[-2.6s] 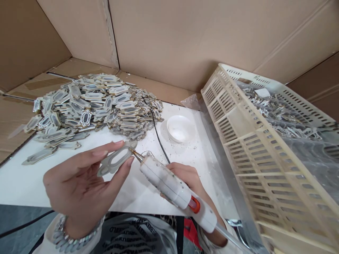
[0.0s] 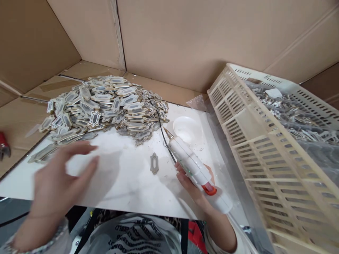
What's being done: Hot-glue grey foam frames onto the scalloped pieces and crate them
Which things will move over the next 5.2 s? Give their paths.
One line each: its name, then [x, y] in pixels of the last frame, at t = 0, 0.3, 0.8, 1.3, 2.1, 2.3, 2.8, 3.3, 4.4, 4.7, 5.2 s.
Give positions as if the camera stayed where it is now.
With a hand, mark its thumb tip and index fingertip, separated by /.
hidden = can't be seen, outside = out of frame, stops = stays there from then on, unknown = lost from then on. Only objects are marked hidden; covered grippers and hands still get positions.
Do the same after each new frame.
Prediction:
white hot glue gun: [195, 168] [196, 165] [194, 166] [178, 181] [174, 178] [174, 179] [174, 177] [174, 178] [199, 165] [207, 166] [209, 166]
grey scalloped frame piece: [154, 164] [154, 165] [153, 167] [138, 147] [133, 145] [133, 146] [132, 146] [131, 146] [163, 176] [176, 183] [175, 195]
left hand: [106, 157]/[107, 148] [137, 170]/[160, 160] [145, 167]/[153, 165] [132, 155]/[138, 153] [128, 154]/[133, 152] [129, 153]/[134, 151] [126, 154]/[132, 153] [127, 154]/[135, 153] [155, 180]/[157, 174] [169, 189]/[161, 170] [169, 187]/[180, 183]
right hand: [177, 170]/[179, 176] [175, 169]/[178, 174] [174, 170]/[176, 173] [170, 183]/[171, 187] [171, 185]/[170, 188] [170, 184]/[169, 187] [171, 183]/[172, 188] [170, 183]/[170, 188] [169, 180]/[169, 169] [181, 189]/[169, 171] [191, 188]/[173, 172]

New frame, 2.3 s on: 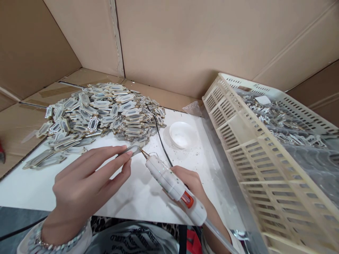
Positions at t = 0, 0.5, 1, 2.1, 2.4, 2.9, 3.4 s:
white hot glue gun: [171, 183] [171, 182] [171, 182] [195, 170] [202, 170] [203, 170] [186, 185]
grey scalloped frame piece: [131, 151] [130, 151] [130, 152] [160, 181] [172, 187] [170, 198] [126, 162]
left hand: [127, 158]/[132, 156] [124, 159]/[130, 158] [125, 159]/[133, 158] [152, 185]/[154, 178] [165, 193]/[158, 175] [165, 191]/[176, 188] [136, 162]/[123, 153]
right hand: [167, 189]/[166, 192] [168, 187]/[169, 193] [167, 188]/[167, 193] [166, 184]/[166, 174] [176, 193]/[166, 176] [186, 191]/[169, 177] [166, 193]/[172, 195]

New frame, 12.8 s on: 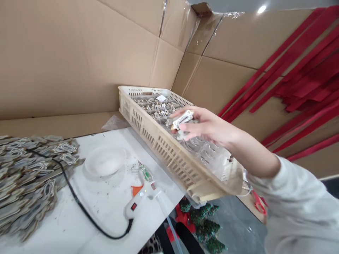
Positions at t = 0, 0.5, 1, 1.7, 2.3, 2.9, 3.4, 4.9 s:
grey foam frame: [183, 120] outside outside outside outside outside hidden [98, 251]
right hand: [174, 129]/[169, 121] outside outside outside outside outside outside outside

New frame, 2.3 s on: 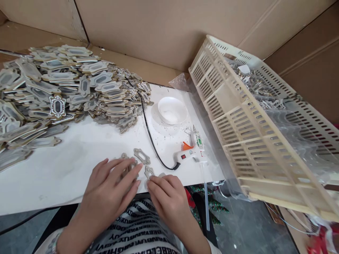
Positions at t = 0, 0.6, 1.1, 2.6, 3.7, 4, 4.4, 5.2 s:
grey foam frame: [150, 174] [143, 168] hidden [147, 166] stops
grey foam frame: [141, 156] [151, 162] hidden [155, 160] stops
left hand: [135, 177]/[140, 166] [123, 185]/[132, 176] [86, 165]/[74, 149] [17, 210]/[24, 206] [37, 197]/[35, 175] [40, 190]/[43, 171] [27, 220]/[27, 202] [98, 195]/[108, 190]
right hand: [151, 188]/[144, 182] [149, 181]/[144, 170] [114, 187]/[114, 167] [83, 192]/[84, 176] [97, 182]/[105, 165] [100, 187]/[105, 170] [104, 201]/[99, 194] [145, 178]/[138, 180]

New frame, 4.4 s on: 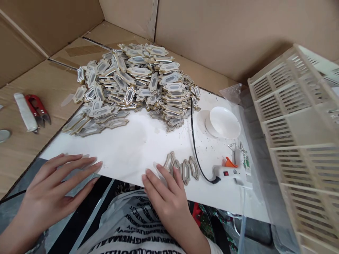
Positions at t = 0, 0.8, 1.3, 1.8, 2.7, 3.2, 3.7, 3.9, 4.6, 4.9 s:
translucent plastic film piece: hidden hidden hidden hidden hidden [130, 162] [104, 161] [115, 151] [125, 158] hidden
left hand: [92, 175]/[100, 163] [148, 179]/[160, 180] [164, 166]/[172, 168] [165, 165]/[174, 165] [169, 167]/[173, 165] [138, 159]/[141, 150] [118, 163]/[126, 157] [124, 159]/[134, 153] [131, 164]/[140, 159] [131, 178]/[145, 178]
right hand: [146, 186]/[143, 178] [189, 181]/[184, 181] [186, 175]/[179, 171] [184, 175]/[178, 170] [179, 180]/[178, 173] [181, 180]/[180, 169] [143, 176]/[142, 166] [136, 178]/[137, 165] [154, 186]/[152, 191] [162, 190]/[156, 188]

